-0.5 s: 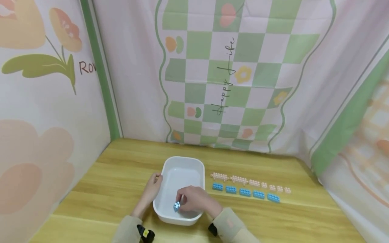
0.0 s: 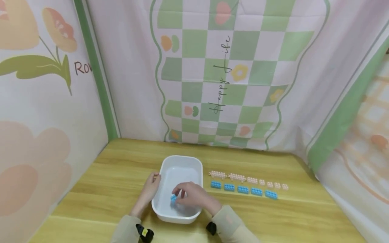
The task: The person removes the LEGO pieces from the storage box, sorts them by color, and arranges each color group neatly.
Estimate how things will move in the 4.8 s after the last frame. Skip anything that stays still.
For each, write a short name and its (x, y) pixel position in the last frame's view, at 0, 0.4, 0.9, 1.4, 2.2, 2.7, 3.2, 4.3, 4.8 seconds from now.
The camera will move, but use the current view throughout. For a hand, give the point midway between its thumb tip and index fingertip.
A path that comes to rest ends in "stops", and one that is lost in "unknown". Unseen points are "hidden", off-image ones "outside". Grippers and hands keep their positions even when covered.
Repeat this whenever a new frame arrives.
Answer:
small blue LEGO brick: (174, 198) (178, 193) (192, 186) (209, 181) (235, 176) (251, 177) (265, 180) (282, 189) (284, 193)
right hand: (182, 199) (186, 194) (201, 187) (217, 181) (244, 177) (260, 177) (275, 180) (292, 191) (293, 195)

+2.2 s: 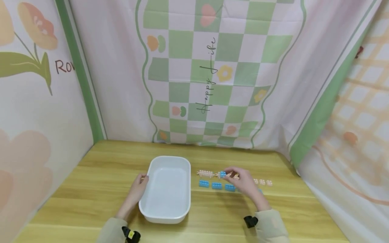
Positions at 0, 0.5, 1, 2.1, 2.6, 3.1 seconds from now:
small blue LEGO brick: (222, 175) (238, 174) (251, 177) (267, 185) (269, 189) (269, 193)
right hand: (231, 175) (246, 174) (260, 176) (276, 186) (278, 190) (278, 193)

